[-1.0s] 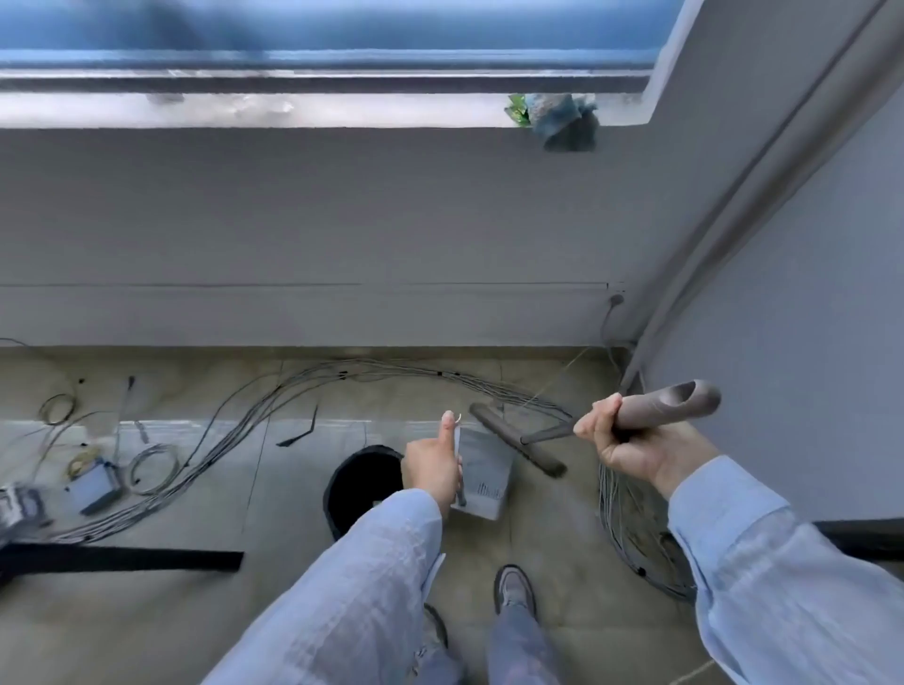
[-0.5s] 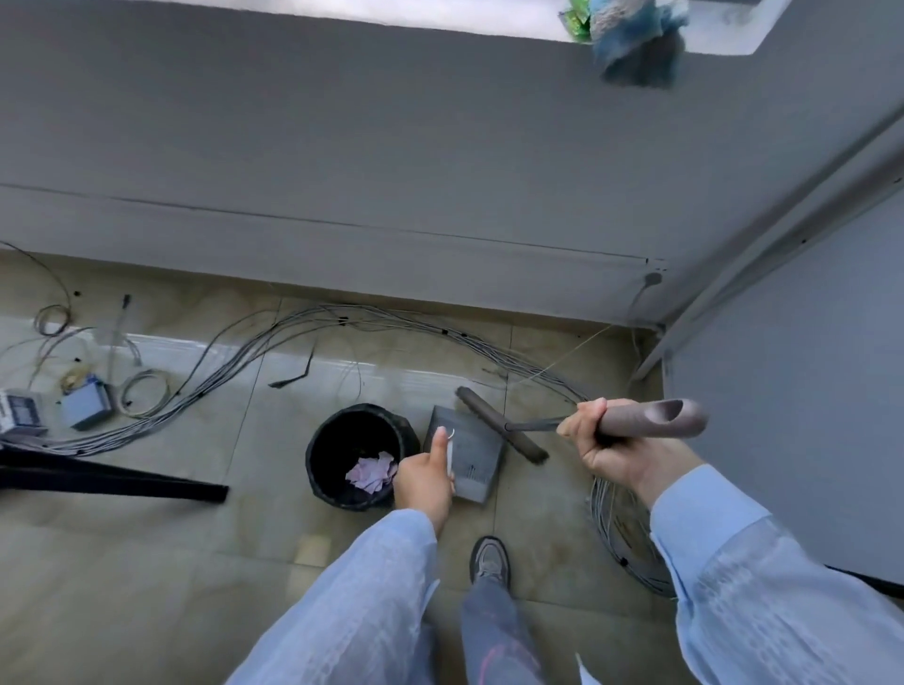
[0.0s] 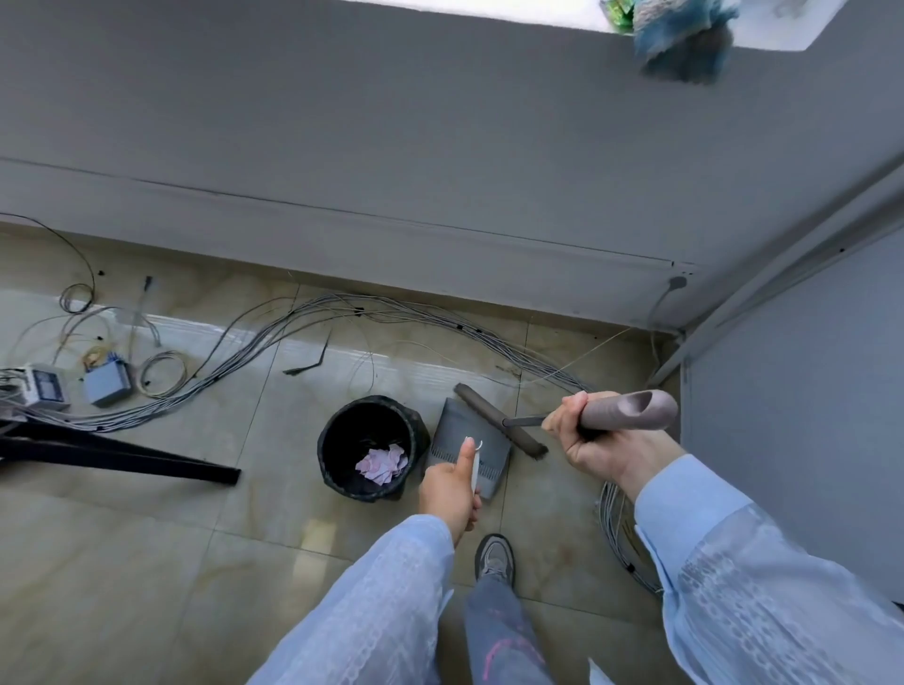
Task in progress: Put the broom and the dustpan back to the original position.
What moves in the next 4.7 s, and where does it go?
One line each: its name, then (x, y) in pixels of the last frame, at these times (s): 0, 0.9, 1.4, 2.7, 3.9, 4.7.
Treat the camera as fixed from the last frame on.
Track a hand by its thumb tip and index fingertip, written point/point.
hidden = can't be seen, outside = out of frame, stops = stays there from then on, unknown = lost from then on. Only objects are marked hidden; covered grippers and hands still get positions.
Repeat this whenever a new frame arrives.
broom with gray-brown handle: (534, 421) (477, 456) (477, 479) (445, 472) (522, 439) (514, 438)
gray long-handled dustpan: (475, 443) (452, 441) (453, 439) (459, 489) (451, 426) (446, 425)
left hand: (466, 437)/(473, 488) (492, 483)/(453, 440) (488, 483)/(470, 446) (484, 505)/(493, 418) (495, 504)/(491, 459) (494, 504)/(484, 449)
right hand: (571, 406)/(578, 401) (497, 439)/(509, 441) (506, 451)/(504, 478) (471, 458)/(471, 469) (496, 511)/(486, 457) (475, 496)/(472, 451)

